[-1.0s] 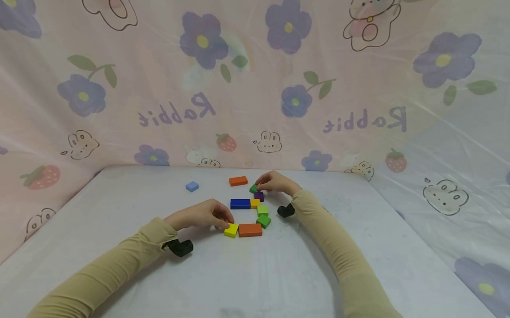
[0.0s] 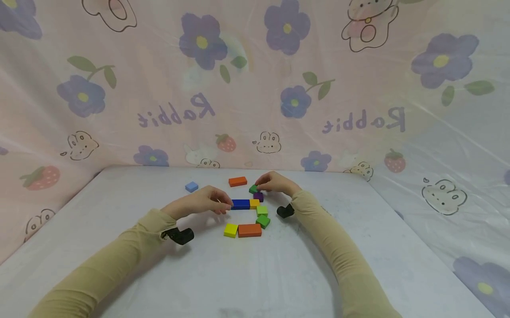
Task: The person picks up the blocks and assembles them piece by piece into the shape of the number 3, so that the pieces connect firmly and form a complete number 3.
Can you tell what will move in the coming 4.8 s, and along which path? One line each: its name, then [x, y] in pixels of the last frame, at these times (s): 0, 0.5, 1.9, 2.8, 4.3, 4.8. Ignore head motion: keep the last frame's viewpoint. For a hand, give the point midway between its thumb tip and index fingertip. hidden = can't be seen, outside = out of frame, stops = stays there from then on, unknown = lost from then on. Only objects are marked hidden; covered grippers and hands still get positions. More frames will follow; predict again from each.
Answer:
left hand: [232, 208] [233, 182] [234, 182] [234, 182] [239, 185] [235, 182]

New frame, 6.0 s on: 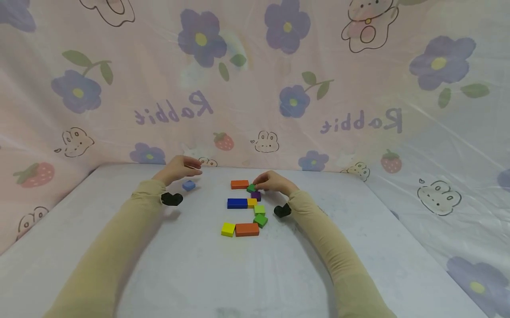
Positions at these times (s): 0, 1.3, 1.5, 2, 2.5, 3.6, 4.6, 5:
light blue square block: [189, 185] [189, 185] [189, 185] [189, 185] [191, 186] [211, 181] [225, 185] [227, 186]
left hand: [202, 169] [193, 185] [192, 185] [191, 185] [191, 187] [212, 182] [226, 187] [227, 188]

